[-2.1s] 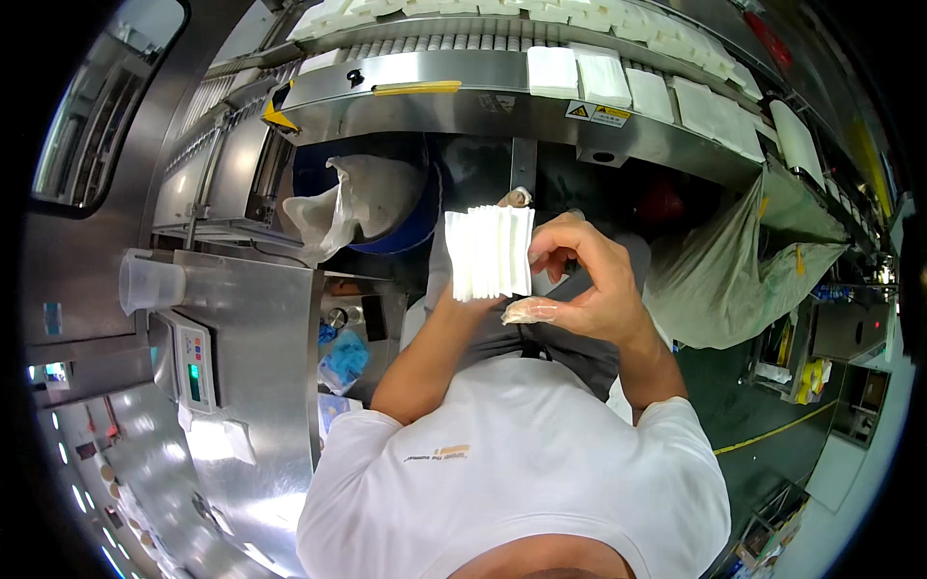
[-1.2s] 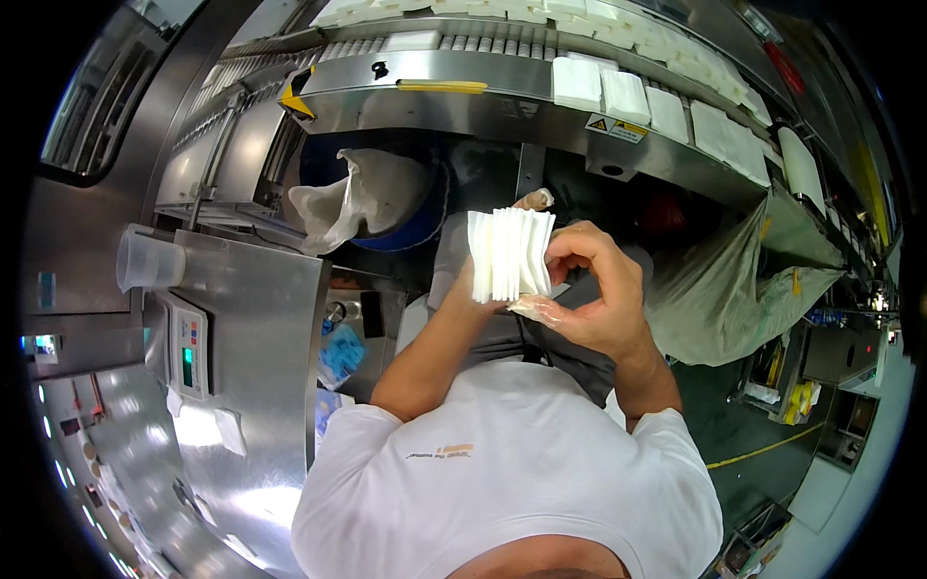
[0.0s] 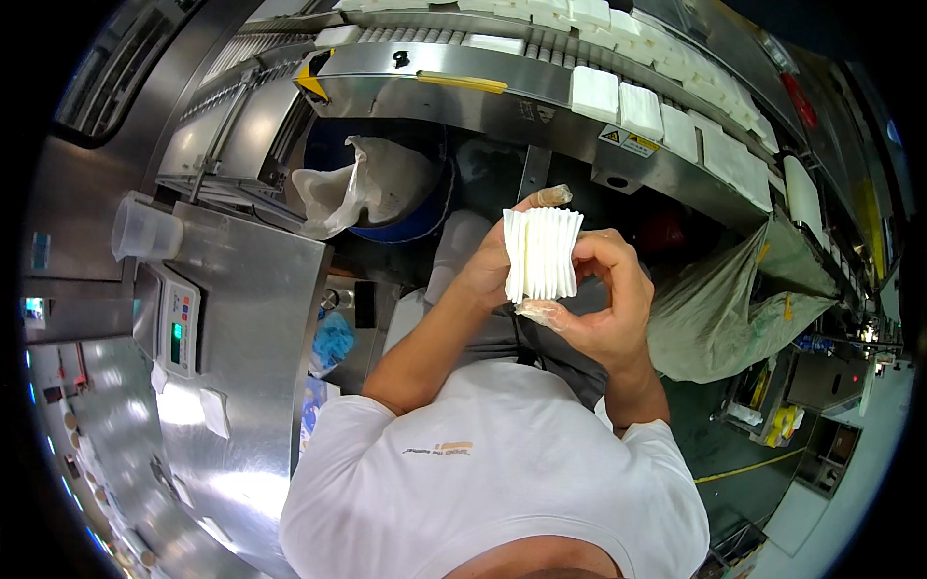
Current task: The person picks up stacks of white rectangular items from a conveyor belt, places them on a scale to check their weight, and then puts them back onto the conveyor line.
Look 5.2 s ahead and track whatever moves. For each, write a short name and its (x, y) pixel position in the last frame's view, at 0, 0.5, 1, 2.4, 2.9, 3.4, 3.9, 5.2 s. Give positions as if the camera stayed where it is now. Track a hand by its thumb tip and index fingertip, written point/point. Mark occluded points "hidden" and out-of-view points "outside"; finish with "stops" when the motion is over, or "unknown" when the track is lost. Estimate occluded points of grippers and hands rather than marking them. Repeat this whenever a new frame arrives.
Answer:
stack of white folded wipes: (542, 253) (551, 245) (527, 217) (391, 365) (137, 322) (151, 328) (154, 323) (490, 210)
single white folded wipe: hidden hidden (562, 192) (211, 417) (211, 417) (211, 417) (211, 417) hidden
left hand: (526, 240)/(561, 195) (526, 240)/(552, 188) (525, 218)/(513, 175) (389, 368)/(374, 339) (126, 328)/(129, 323) (133, 331)/(145, 342) (139, 340)/(152, 345) (492, 208)/(485, 161)
right hand: (525, 312)/(572, 250) (543, 297)/(582, 241) (577, 258)/(575, 233) (207, 379)/(213, 372) (341, 251)/(343, 253) (382, 257)/(380, 255) (390, 273)/(389, 270) (509, 221)/(508, 201)

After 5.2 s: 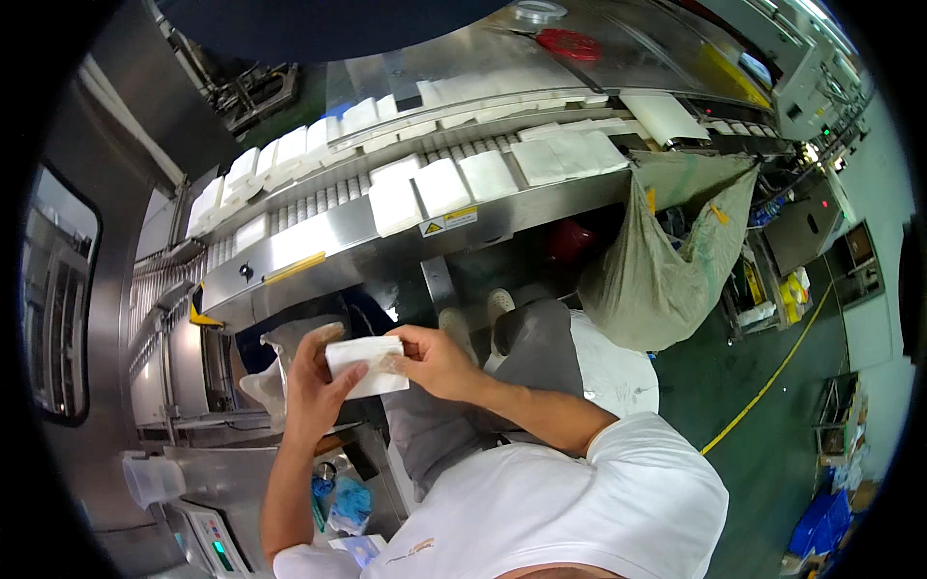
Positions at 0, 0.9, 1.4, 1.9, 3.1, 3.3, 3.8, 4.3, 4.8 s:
stack of white folded wipes: (366, 366) (402, 165) hidden hidden hidden hidden hidden hidden hidden
stack of white folded wipes: hidden hidden (207, 254) (300, 210) (282, 306) (290, 309) (294, 305) (236, 277) (300, 208)
crumpled white wipe: hidden hidden hidden hidden (224, 250) (224, 250) (316, 190) (424, 328) (426, 332)
left hand: (363, 368)/(339, 332) (358, 337)/(356, 318) (375, 355)/(371, 336) (368, 351)/(364, 333) (297, 304)/(291, 290) (308, 310)/(299, 294) (289, 313)/(282, 294) (229, 286)/(226, 277) (287, 208)/(274, 208)
right hand: (387, 365)/(379, 347) (415, 159)/(416, 158) (425, 132)/(440, 134) (315, 196)/(341, 192) (337, 175)/(357, 165) (309, 197)/(322, 187) (327, 197)/(328, 178) (417, 324)/(404, 326) (430, 332)/(407, 322)

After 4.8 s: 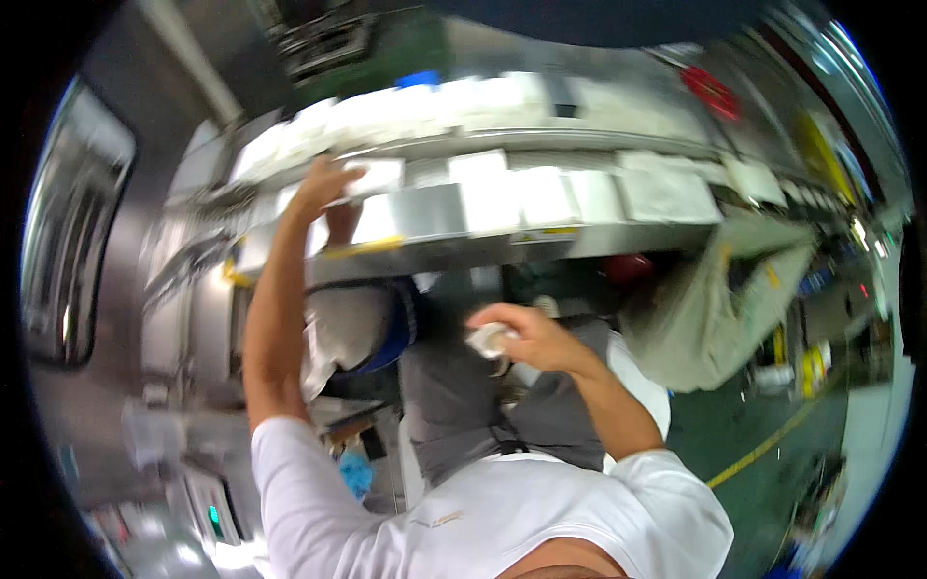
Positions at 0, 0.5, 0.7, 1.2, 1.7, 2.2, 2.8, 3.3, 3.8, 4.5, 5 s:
stack of white folded wipes: (372, 177) (525, 160) (525, 160) hidden hidden hidden hidden hidden hidden hidden hidden
crumpled white wipe: (488, 340) (472, 324) (490, 321) (457, 342) (437, 355) (436, 356) (424, 355) (442, 352) (466, 345) (460, 346) (455, 344)
left hand: (357, 172)/(341, 169) (495, 333)/(492, 292) (504, 339)/(503, 305) (466, 352)/(463, 328) (417, 353)/(428, 342) (405, 346)/(422, 339) (422, 374)/(425, 352) (435, 370)/(431, 344) (454, 385)/(438, 349) (413, 352)/(426, 339) (415, 356)/(416, 334)
right hand: (499, 345)/(476, 329) (490, 326)/(486, 314) (506, 322)/(498, 313) (484, 344)/(484, 327) (459, 349)/(452, 344) (452, 358)/(447, 356) (448, 356)/(444, 368) (455, 359)/(449, 345) (476, 342)/(457, 337) (483, 336)/(468, 340) (482, 341)/(474, 340)

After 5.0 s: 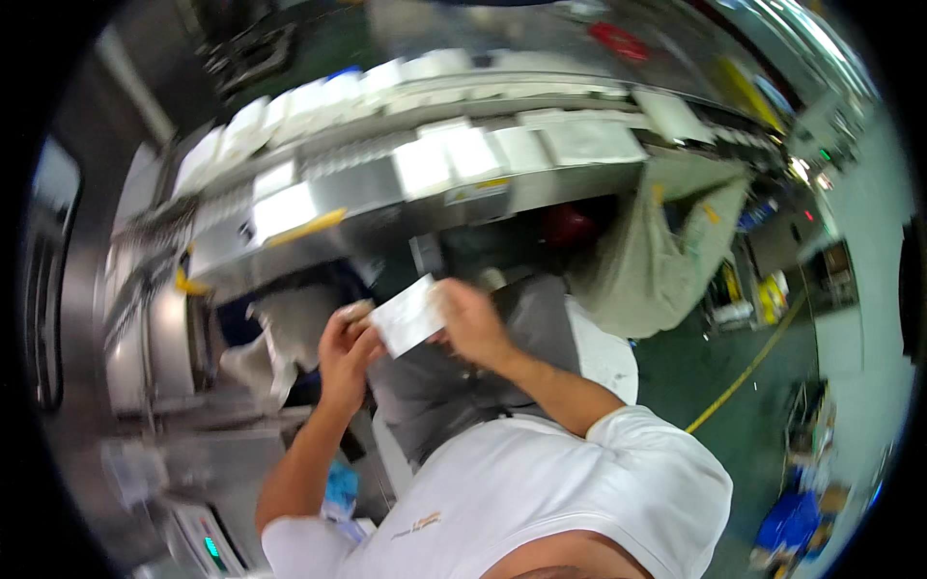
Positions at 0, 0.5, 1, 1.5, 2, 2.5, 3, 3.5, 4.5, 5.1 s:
crumpled white wipe: (407, 316) (406, 389) (382, 412) (374, 417) (385, 386) (306, 369) hidden hidden hidden hidden
left hand: (369, 329)/(367, 308) (400, 397)/(392, 315) (389, 433)/(377, 410) (374, 427)/(364, 413) (381, 391)/(375, 386) (301, 378)/(295, 373) (175, 282)/(161, 279) (374, 362)/(354, 356) (675, 375)/(660, 385) (683, 426)/(668, 436)
right hand: (433, 300)/(425, 302) (419, 366)/(413, 362) (408, 403)/(389, 389) (405, 401)/(400, 398) (429, 334)/(430, 339) (462, 348)/(460, 344) (514, 339)/(497, 323) (709, 294)/(697, 293) (744, 231)/(739, 231) (740, 297)/(734, 296)

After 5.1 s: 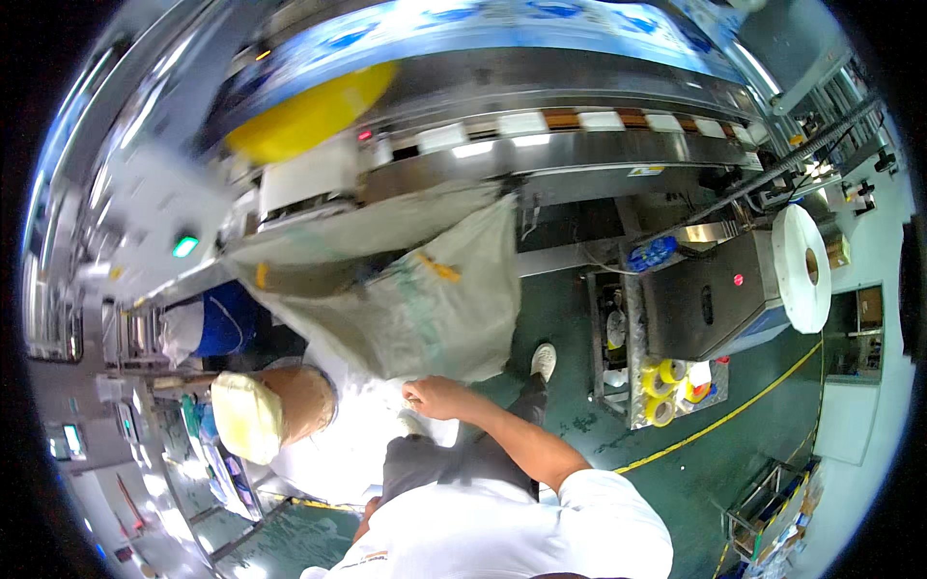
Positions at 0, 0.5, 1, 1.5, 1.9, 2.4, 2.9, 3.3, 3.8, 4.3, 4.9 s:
left hand: (389, 495)/(385, 495) (365, 504)/(373, 503) (310, 436)/(316, 441) (243, 380)/(241, 377) (229, 382)/(227, 377) (215, 399)/(215, 396) (227, 404)/(228, 405) (218, 391)/(223, 394) (210, 387)/(216, 384) (220, 393)/(227, 388) (239, 401)/(247, 393)
right hand: (409, 407)/(410, 401) (299, 472)/(302, 464) (297, 386)/(302, 381) (270, 361)/(273, 361) (301, 369)/(305, 371) (298, 368)/(304, 369) (309, 385)/(313, 385) (297, 373)/(304, 374) (274, 366)/(284, 370) (266, 365)/(277, 367) (280, 368)/(290, 371)

